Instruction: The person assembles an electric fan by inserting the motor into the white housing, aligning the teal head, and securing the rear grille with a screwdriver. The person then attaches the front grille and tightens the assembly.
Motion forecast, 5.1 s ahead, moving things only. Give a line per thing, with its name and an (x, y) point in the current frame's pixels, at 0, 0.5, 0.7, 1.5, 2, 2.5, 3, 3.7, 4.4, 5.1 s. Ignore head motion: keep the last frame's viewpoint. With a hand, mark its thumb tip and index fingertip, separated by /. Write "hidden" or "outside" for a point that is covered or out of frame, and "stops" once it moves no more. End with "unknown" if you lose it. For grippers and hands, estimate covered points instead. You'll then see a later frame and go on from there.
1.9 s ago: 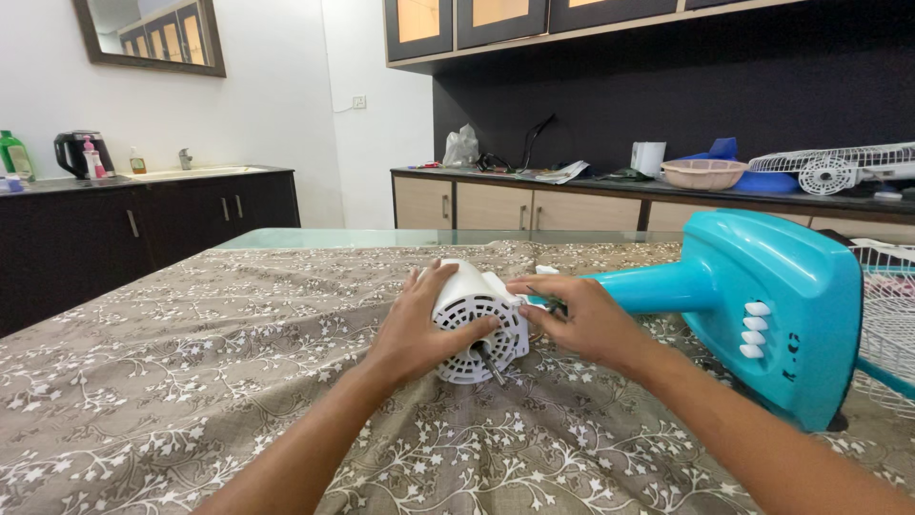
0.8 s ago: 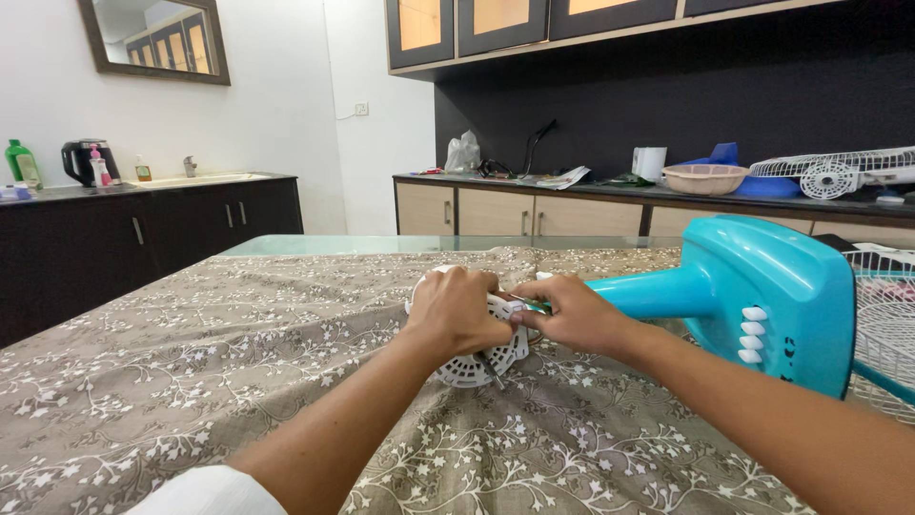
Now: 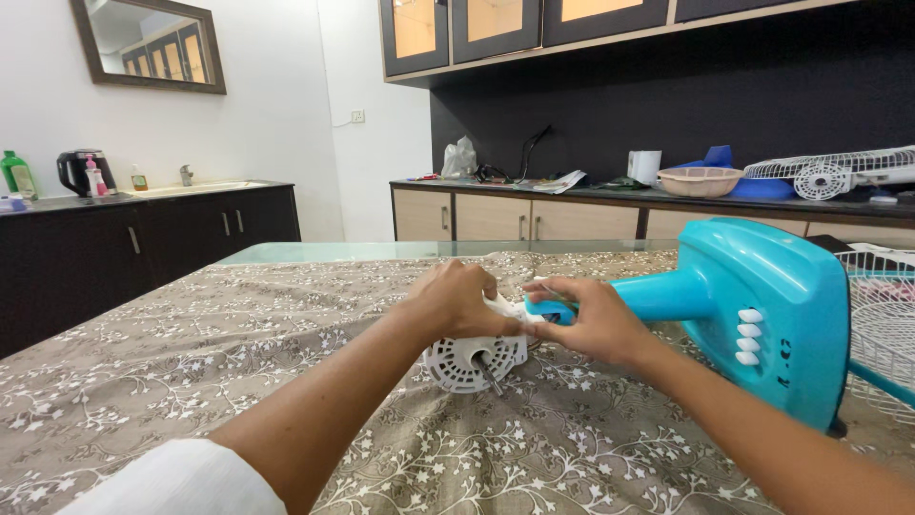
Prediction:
teal fan body with white motor housing: (650, 298) (643, 298) (644, 298) (643, 298) (645, 298) (643, 299) (645, 299) (646, 291) (640, 273) (630, 265)
green-handled screwdriver: (550, 295) (562, 340) (562, 336) (561, 336) (554, 331) (546, 330) (579, 329) (667, 337) (657, 322) (662, 304)
left hand: (515, 336)/(483, 303) (500, 347)/(501, 293) (505, 341)/(498, 297) (509, 338)/(517, 312) (507, 337)/(511, 313) (507, 338)/(511, 313) (480, 329)/(495, 284) (422, 366)/(424, 281) (441, 390)/(414, 289) (431, 378)/(413, 299)
right hand: (520, 325)/(515, 280) (518, 330)/(517, 330) (524, 319)/(521, 326) (518, 319)/(514, 333) (516, 317)/(510, 333) (512, 318)/(508, 338) (563, 343)/(573, 338) (622, 321)/(634, 320) (624, 291)/(639, 300) (629, 276)/(644, 283)

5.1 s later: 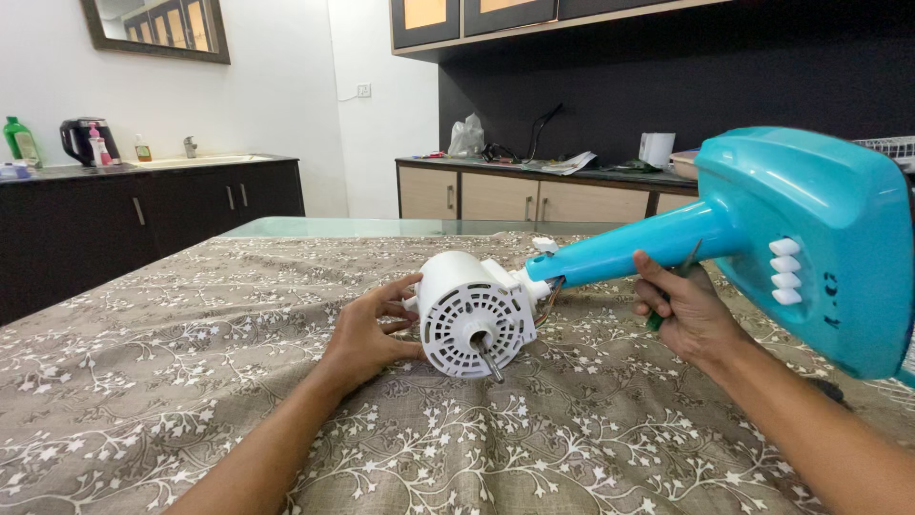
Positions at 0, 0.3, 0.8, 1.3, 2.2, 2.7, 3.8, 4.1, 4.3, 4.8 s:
teal fan body with white motor housing: (643, 246) (653, 241) (624, 287) (620, 312) (628, 309) (623, 311) (627, 296) stops
green-handled screwdriver: (673, 288) (689, 277) (659, 309) (652, 333) (580, 369) (611, 287) (633, 279) (628, 273) (629, 275) (623, 296)
left hand: (435, 356)/(418, 276) (439, 320)/(427, 279) (399, 264)/(424, 286) (451, 310)/(405, 275) (467, 317)/(421, 265) (464, 318)/(418, 266) (471, 321)/(426, 251) (475, 313)/(425, 263) (478, 320)/(423, 258) (475, 326)/(417, 265)
right hand: (641, 258)/(656, 266) (667, 227)/(668, 238) (634, 244)/(642, 275) (629, 268)/(636, 300) (549, 296)/(538, 327) (586, 359)/(605, 272) (602, 344)/(617, 275) (609, 345)/(610, 276) (608, 341)/(614, 272) (585, 333)/(610, 316)

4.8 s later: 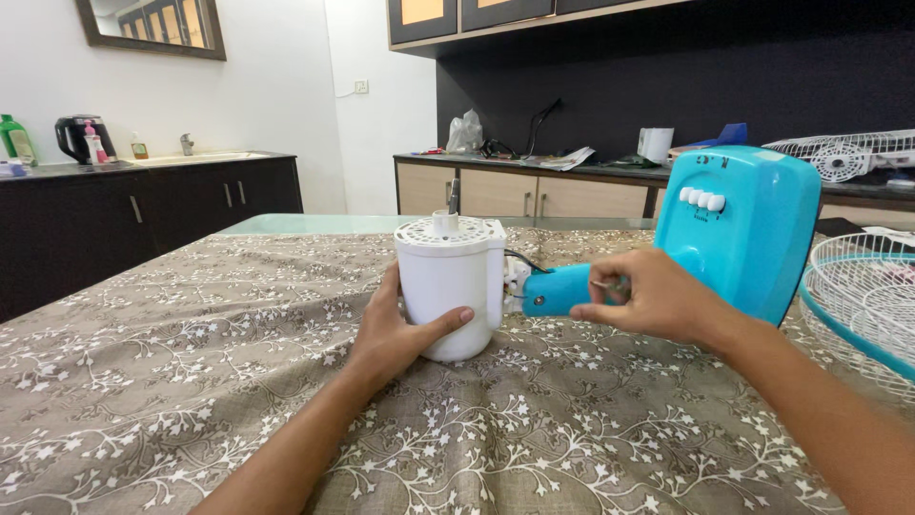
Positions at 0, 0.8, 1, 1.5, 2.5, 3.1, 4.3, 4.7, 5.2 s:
green-handled screwdriver: (615, 288) (603, 364) stops
right hand: (578, 325)/(603, 307) (567, 311)/(592, 321) (555, 302)/(565, 296) (584, 295)/(578, 256) (735, 296)/(795, 322) (672, 362)/(663, 361) (675, 369)/(672, 359) (675, 368)/(662, 360) (662, 383)/(653, 377)

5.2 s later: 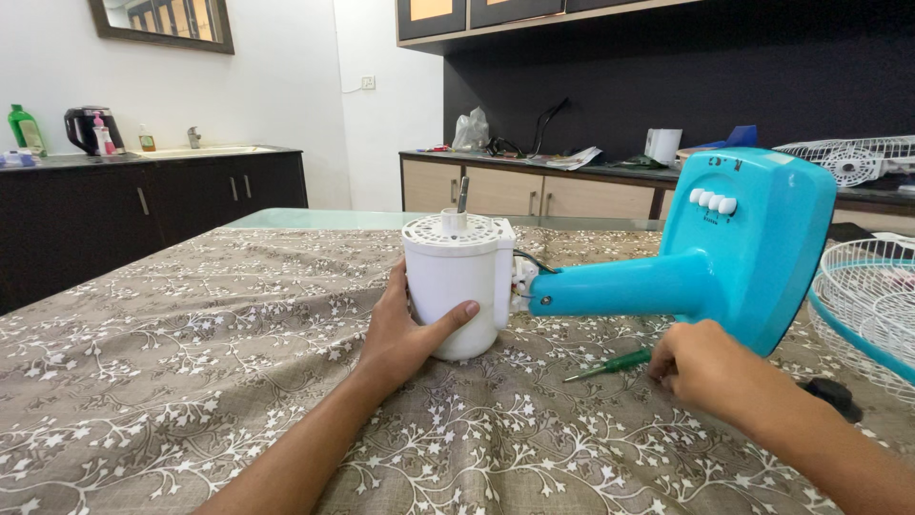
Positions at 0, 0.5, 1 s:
right hand: (670, 385)/(660, 379) (674, 387)/(662, 366) (647, 330)/(630, 267)

